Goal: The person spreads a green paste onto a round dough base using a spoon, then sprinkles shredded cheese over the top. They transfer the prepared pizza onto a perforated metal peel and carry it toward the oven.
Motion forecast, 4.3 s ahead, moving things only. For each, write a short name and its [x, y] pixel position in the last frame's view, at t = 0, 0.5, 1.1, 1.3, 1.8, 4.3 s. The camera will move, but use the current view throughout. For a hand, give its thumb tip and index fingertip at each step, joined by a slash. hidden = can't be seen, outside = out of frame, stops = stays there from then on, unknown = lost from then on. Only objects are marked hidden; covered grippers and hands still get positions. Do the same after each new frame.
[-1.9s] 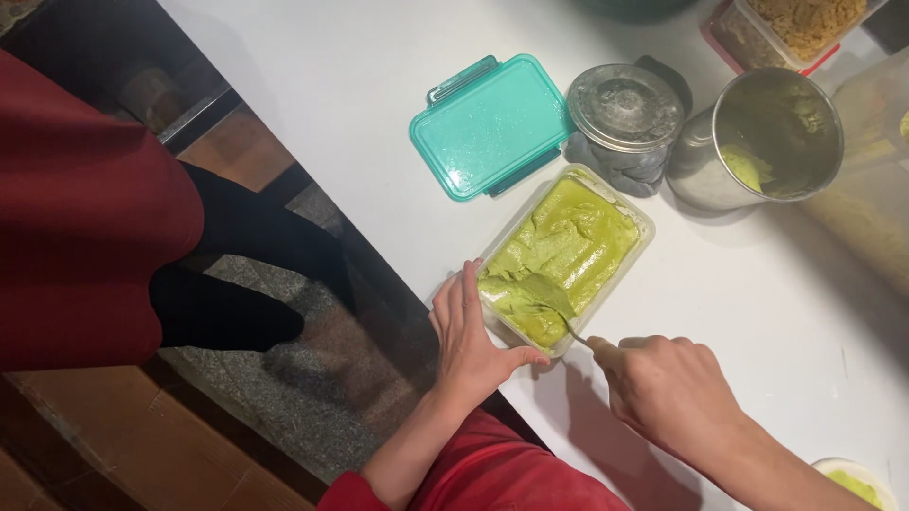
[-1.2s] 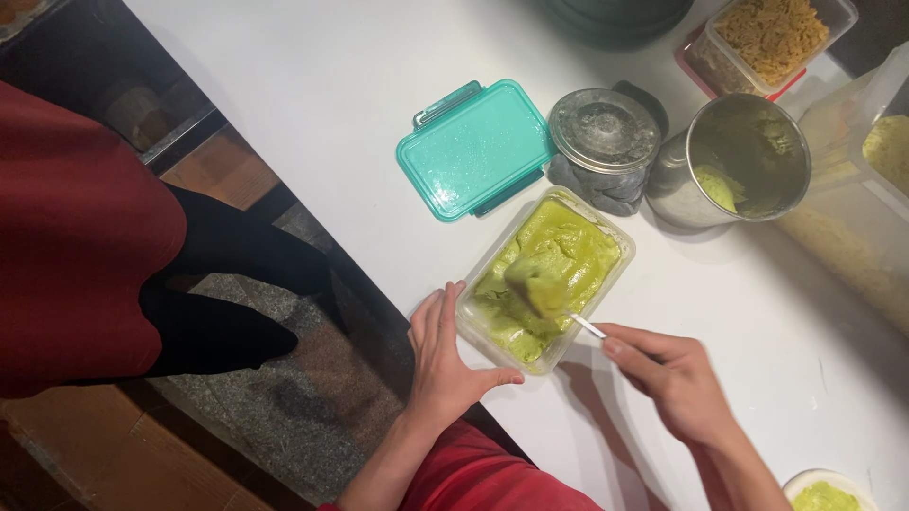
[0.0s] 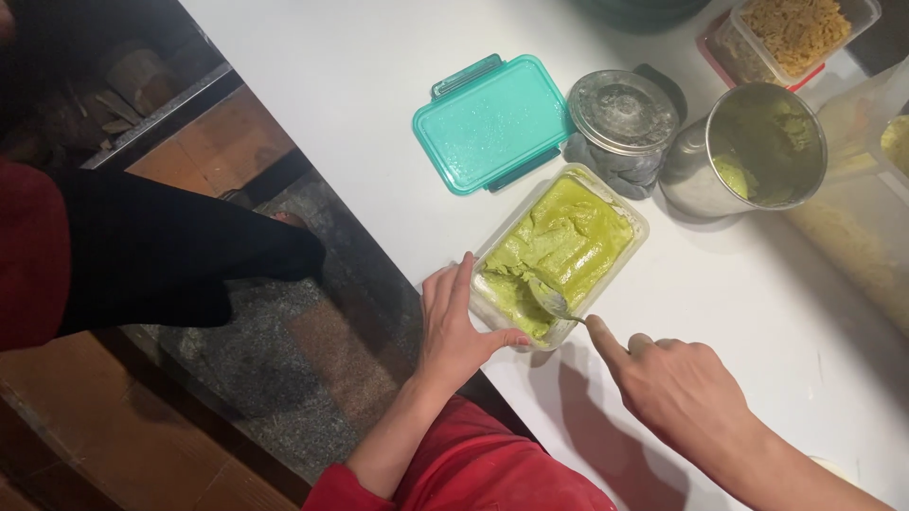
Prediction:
metal spoon: [565, 314] [544, 322] [627, 325] [824, 502] outside hidden
left hand: [529, 341]/[469, 256] [532, 340]/[473, 255] [501, 344]/[461, 264] [471, 311]/[430, 246] [633, 357]/[639, 305] [697, 380]/[694, 319]
right hand: [643, 369]/[594, 317] [618, 362]/[574, 322] [666, 363]/[631, 352] outside outside outside

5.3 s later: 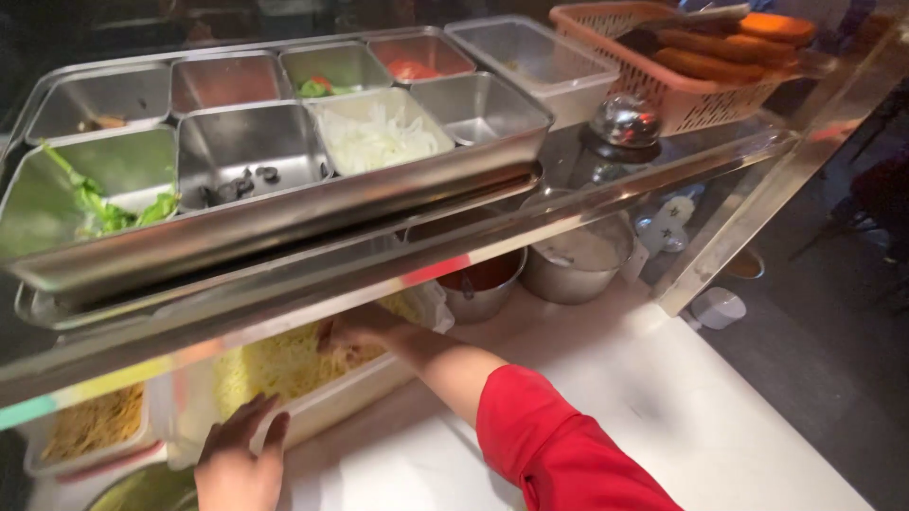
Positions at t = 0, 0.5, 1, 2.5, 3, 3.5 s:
handful of shredded cheese: hidden [332, 349] [356, 298] outside outside outside
left hand: [281, 419]/[274, 395] [226, 501]/[218, 476] outside outside outside outside
right hand: [320, 354]/[317, 348] [316, 372]/[309, 353] [366, 284]/[370, 282] outside outside/[595, 502] outside

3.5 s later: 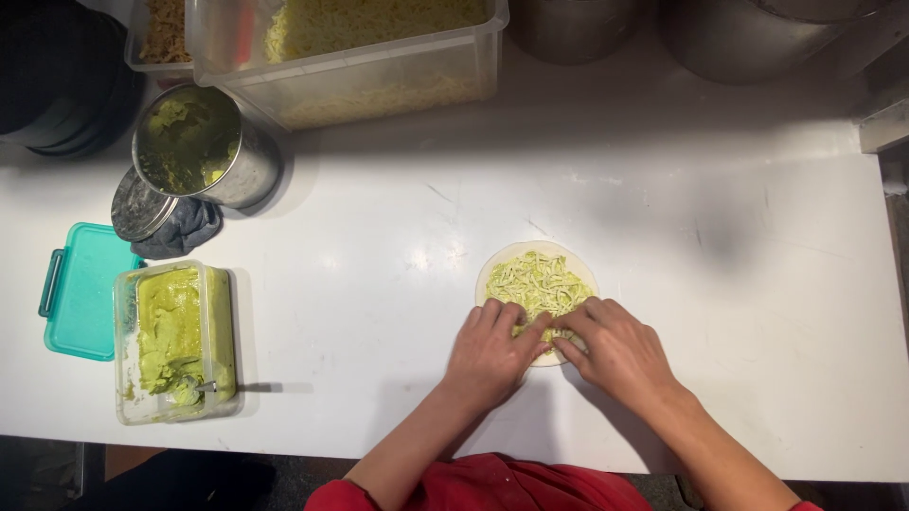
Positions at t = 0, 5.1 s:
round pizza dough with green paste: [537, 298] [430, 338]
left hand: [549, 339]/[547, 321] outside/[449, 493]
right hand: [560, 345]/[561, 331] outside/[777, 476]

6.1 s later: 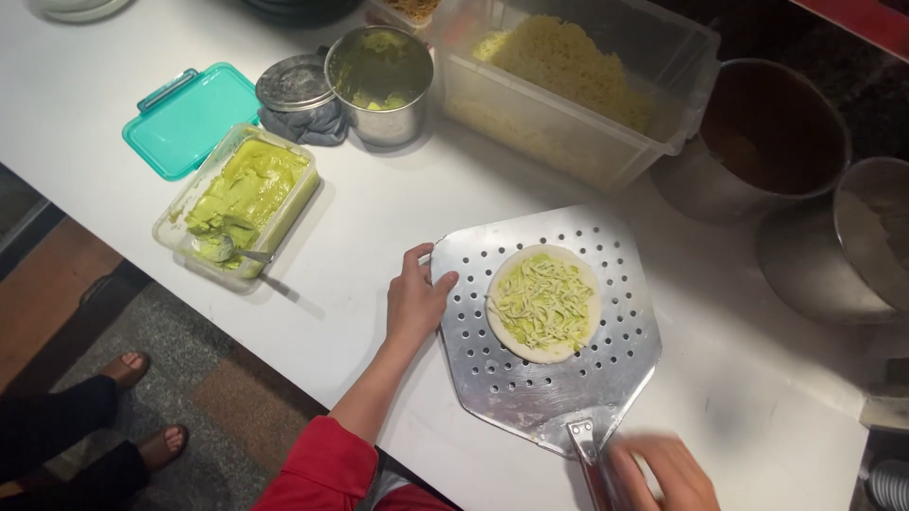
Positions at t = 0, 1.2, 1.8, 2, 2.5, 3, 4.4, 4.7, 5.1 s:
round pizza dough with green paste: [544, 302] [553, 276] [545, 245] [544, 246] [556, 233] [566, 247] [590, 273] [597, 271] [604, 282]
left hand: [451, 276]/[430, 251] [517, 295]/[501, 288] [512, 235]/[487, 229] [509, 237]/[481, 237] [546, 208]/[519, 185] [579, 208]/[543, 185] [669, 261]/[653, 237] [707, 291]/[688, 301] [701, 324]/[671, 314]
right hand: [592, 421]/[588, 399] [497, 264]/[518, 266] [502, 236]/[510, 242] [497, 231]/[511, 240] [527, 208]/[535, 223] [566, 223]/[575, 236] [639, 284]/[622, 311] [655, 306]/[637, 315] [644, 338]/[631, 348]

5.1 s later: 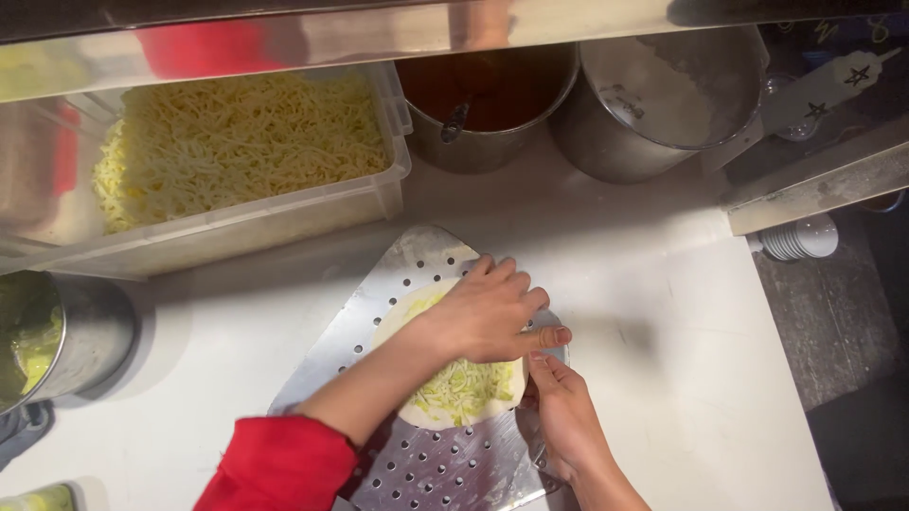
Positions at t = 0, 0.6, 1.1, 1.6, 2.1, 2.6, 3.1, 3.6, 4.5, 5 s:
round pizza dough with green paste: [452, 358] [454, 358] [457, 400] [451, 424] [448, 426] [438, 410] [430, 403] [422, 397] [404, 377] [410, 371]
left hand: [565, 332]/[536, 312] [475, 447]/[469, 409] [413, 467]/[419, 438] outside/[415, 472] [385, 479]/[370, 447] [405, 457]/[361, 452] [369, 415]/[345, 408] [325, 407]/[348, 395] [333, 402]/[336, 425] [338, 422]/[352, 437]
right hand: [531, 353]/[528, 378] [519, 374]/[513, 394] [535, 422]/[523, 441] [394, 483]/[381, 453] [376, 479]/[397, 442] [369, 427]/[371, 383] [355, 388]/[373, 350] [340, 344]/[378, 343] [373, 322]/[400, 303] [415, 283]/[432, 280]

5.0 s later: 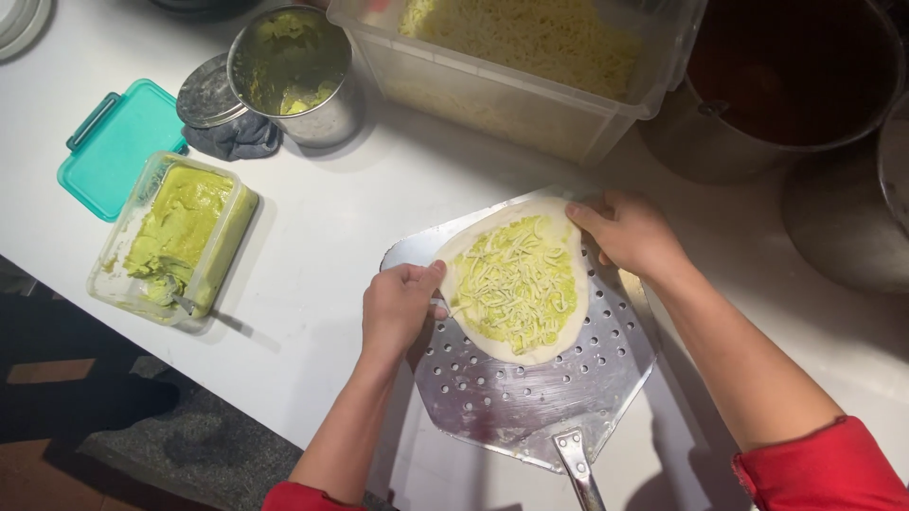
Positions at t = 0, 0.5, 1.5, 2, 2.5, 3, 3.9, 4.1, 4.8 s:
round pizza dough with green paste: [517, 281] [524, 286] [525, 278] [526, 321] [533, 326] [510, 303] [501, 286] [502, 290] [503, 293]
left hand: [447, 272]/[445, 294] [463, 313]/[459, 324] [450, 319]/[466, 305] [445, 370]/[453, 361] [502, 282]/[473, 269] [436, 234]/[443, 252] [436, 259]/[421, 278] [445, 286]/[428, 305] [442, 303]/[428, 312]
right hand: [570, 218]/[580, 230] [587, 268]/[593, 284] [611, 292]/[576, 292] [621, 334]/[592, 348] [542, 267]/[544, 239] [519, 215]/[523, 236] [526, 209]/[544, 211] [532, 254]/[558, 259] [566, 266]/[582, 274]

